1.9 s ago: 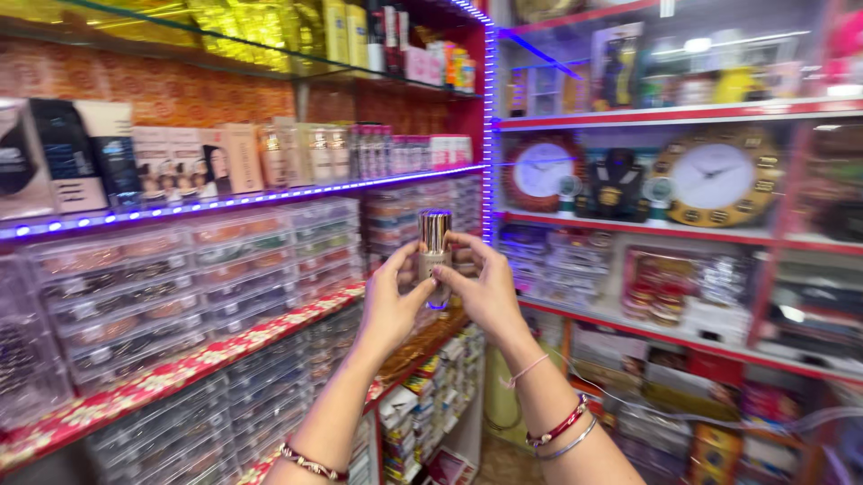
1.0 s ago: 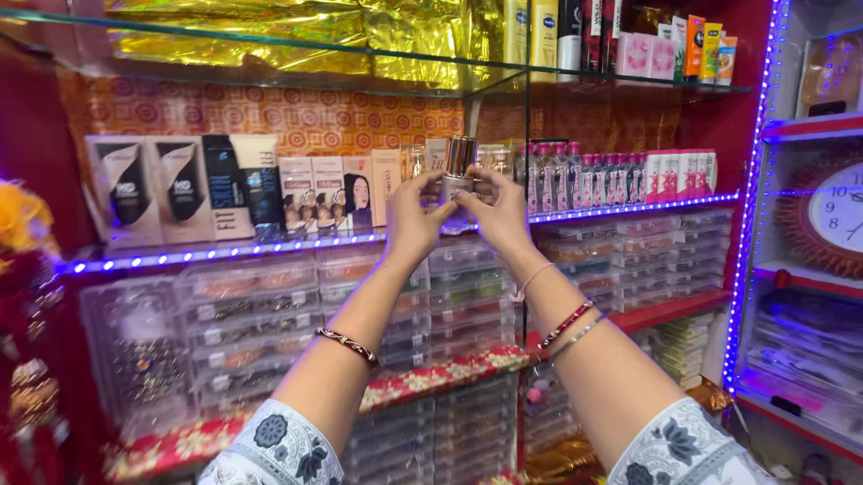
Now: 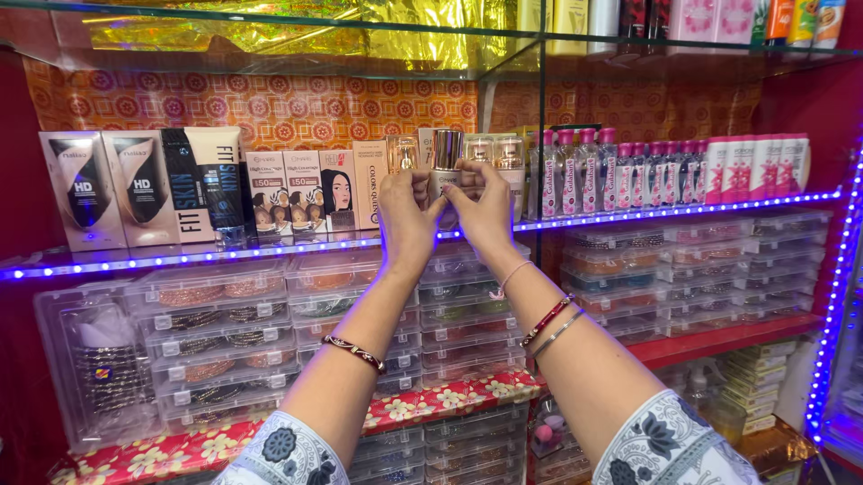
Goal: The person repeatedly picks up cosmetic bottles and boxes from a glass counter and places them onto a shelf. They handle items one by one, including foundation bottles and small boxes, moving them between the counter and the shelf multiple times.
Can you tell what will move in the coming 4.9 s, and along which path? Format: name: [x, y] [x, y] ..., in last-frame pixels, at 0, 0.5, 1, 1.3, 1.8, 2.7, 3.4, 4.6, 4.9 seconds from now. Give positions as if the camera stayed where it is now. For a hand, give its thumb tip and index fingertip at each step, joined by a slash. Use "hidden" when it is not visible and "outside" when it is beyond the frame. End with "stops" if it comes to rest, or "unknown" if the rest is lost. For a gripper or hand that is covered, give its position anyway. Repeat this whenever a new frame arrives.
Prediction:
left hand: [444, 200]/[426, 177] [437, 201]/[423, 176] [422, 205]/[389, 181] [420, 209]/[386, 186] [416, 212]/[381, 188] [418, 213]/[380, 192] [426, 190]/[374, 176] outside unknown
right hand: [446, 188]/[456, 165] [439, 198]/[455, 184] [438, 207]/[454, 200] [440, 208]/[453, 201] [439, 208]/[451, 201] [438, 211]/[449, 206] [436, 211]/[447, 215] outside unknown

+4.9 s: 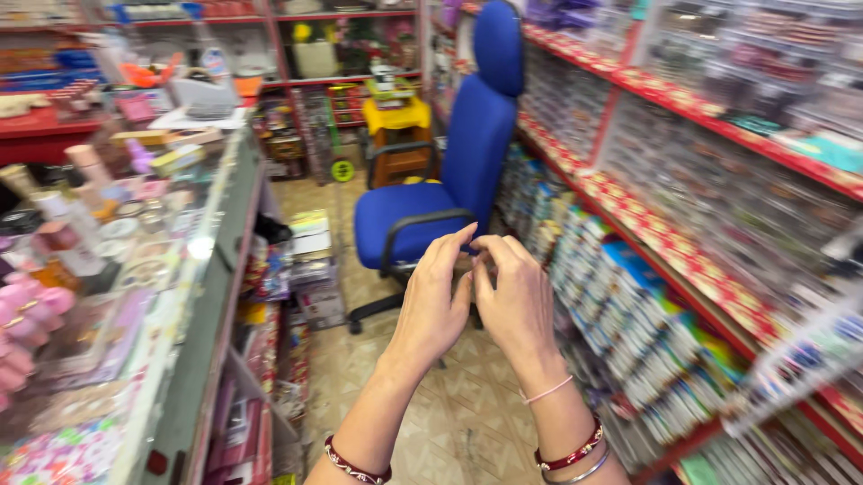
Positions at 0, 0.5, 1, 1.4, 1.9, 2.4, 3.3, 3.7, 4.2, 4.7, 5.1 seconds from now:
black-capped foundation bottle: hidden [84, 197] [84, 197] [84, 197] [84, 197] [84, 197] [77, 203] [86, 201] [97, 198] [99, 182] [110, 179]
left hand: [467, 275]/[472, 222] [349, 205]/[342, 167] [235, 192]/[227, 165] [159, 187]/[142, 162] [131, 208]/[97, 179] [139, 200]/[98, 178] [106, 212]/[53, 211] [107, 210]/[70, 206] [109, 201]/[86, 203] [114, 187]/[96, 188] [125, 187]/[109, 185]
right hand: [477, 260]/[477, 248] [355, 193]/[351, 181] [246, 179]/[236, 166] [162, 173]/[149, 159] [125, 184]/[114, 171] [125, 181]/[114, 172] [108, 205]/[92, 197] [107, 204]/[88, 195] [109, 201]/[100, 196] [112, 186]/[105, 178] [121, 183]/[114, 176]

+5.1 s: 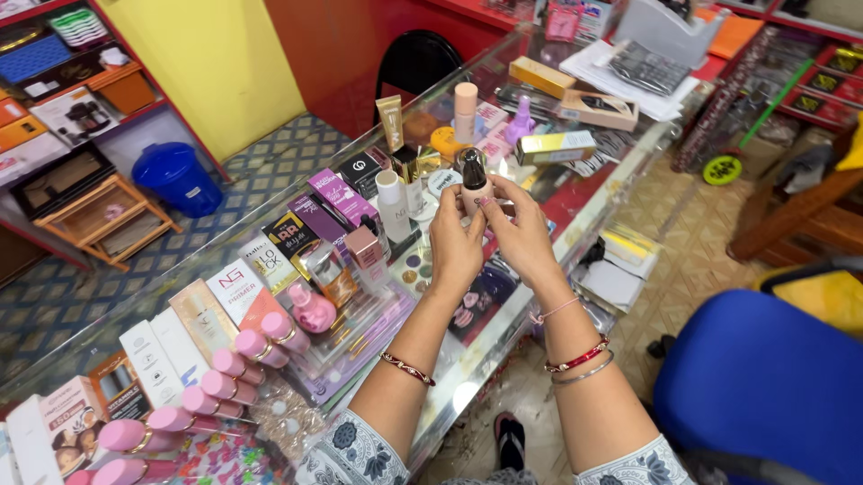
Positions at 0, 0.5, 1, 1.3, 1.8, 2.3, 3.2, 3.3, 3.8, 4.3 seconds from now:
black-capped foundation bottle: [475, 185] [526, 240] [700, 367] outside hidden hidden hidden hidden hidden hidden
left hand: [482, 206]/[468, 189] [529, 267]/[515, 238] [694, 404]/[680, 351] outside unknown
right hand: [482, 201]/[483, 177] [521, 264]/[536, 232] [670, 394]/[703, 351] outside unknown

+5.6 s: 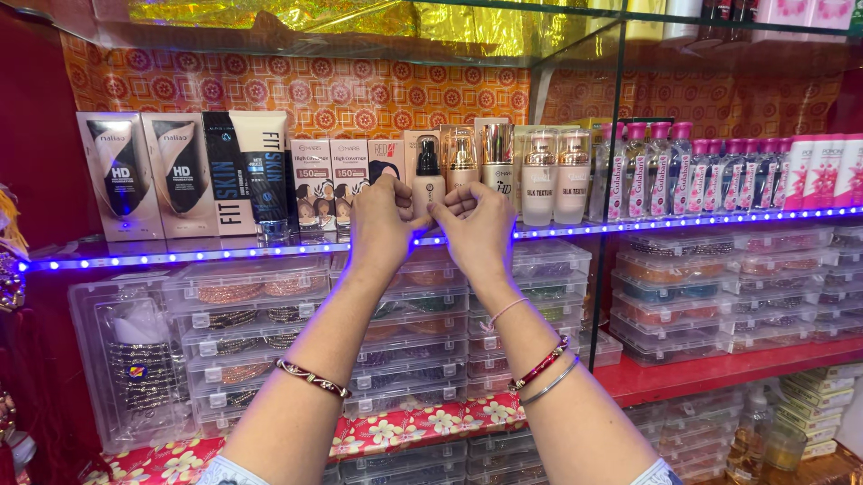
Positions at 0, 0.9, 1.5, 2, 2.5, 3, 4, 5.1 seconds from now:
black-capped foundation bottle: [427, 178] [432, 172] [431, 174] [434, 178] [431, 185] [456, 186] hidden hidden
left hand: [430, 220]/[409, 200] [433, 219]/[409, 194] [431, 220]/[409, 193] [430, 219]/[407, 195] [424, 209]/[390, 181] [406, 243]/[408, 200] unknown
right hand: [431, 205]/[446, 205] [438, 201]/[448, 206] [437, 205]/[448, 208] [436, 206]/[449, 212] [431, 204]/[445, 213] [415, 234]/[420, 223] unknown

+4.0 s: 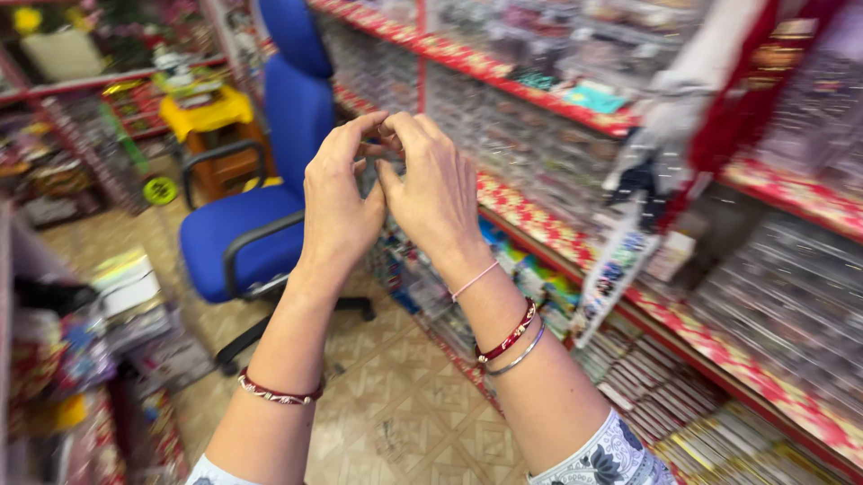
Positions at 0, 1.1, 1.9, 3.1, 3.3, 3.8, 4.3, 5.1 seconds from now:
left hand: [381, 177]/[382, 115] [55, 188]/[12, 138] outside outside outside outside outside outside
right hand: [380, 164]/[385, 133] [52, 172]/[30, 148] outside outside outside outside outside outside

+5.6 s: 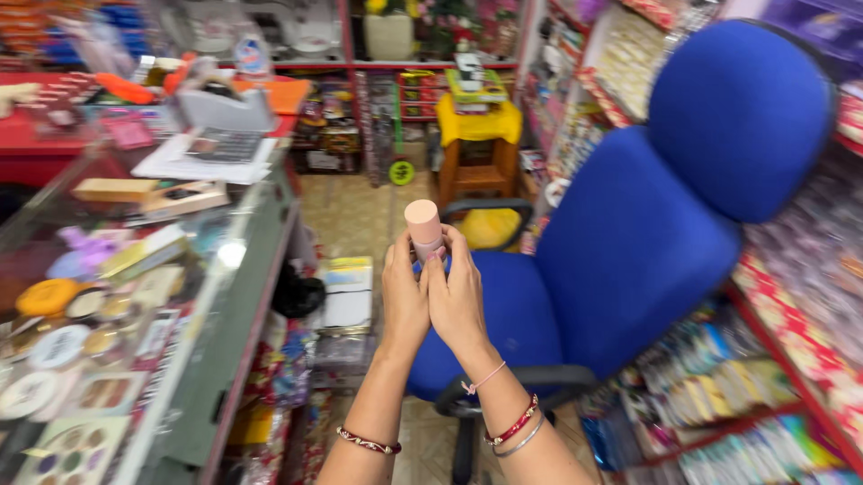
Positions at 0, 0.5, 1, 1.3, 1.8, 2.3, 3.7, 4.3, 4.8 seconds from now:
peach-capped cosmetic bottle: [425, 232] [606, 290] [820, 433] outside hidden hidden hidden hidden hidden
left hand: [434, 256]/[416, 228] [588, 307]/[569, 272] [751, 427]/[740, 375] outside unknown
right hand: [434, 256]/[440, 228] [596, 317]/[607, 283] [763, 438]/[803, 409] outside unknown

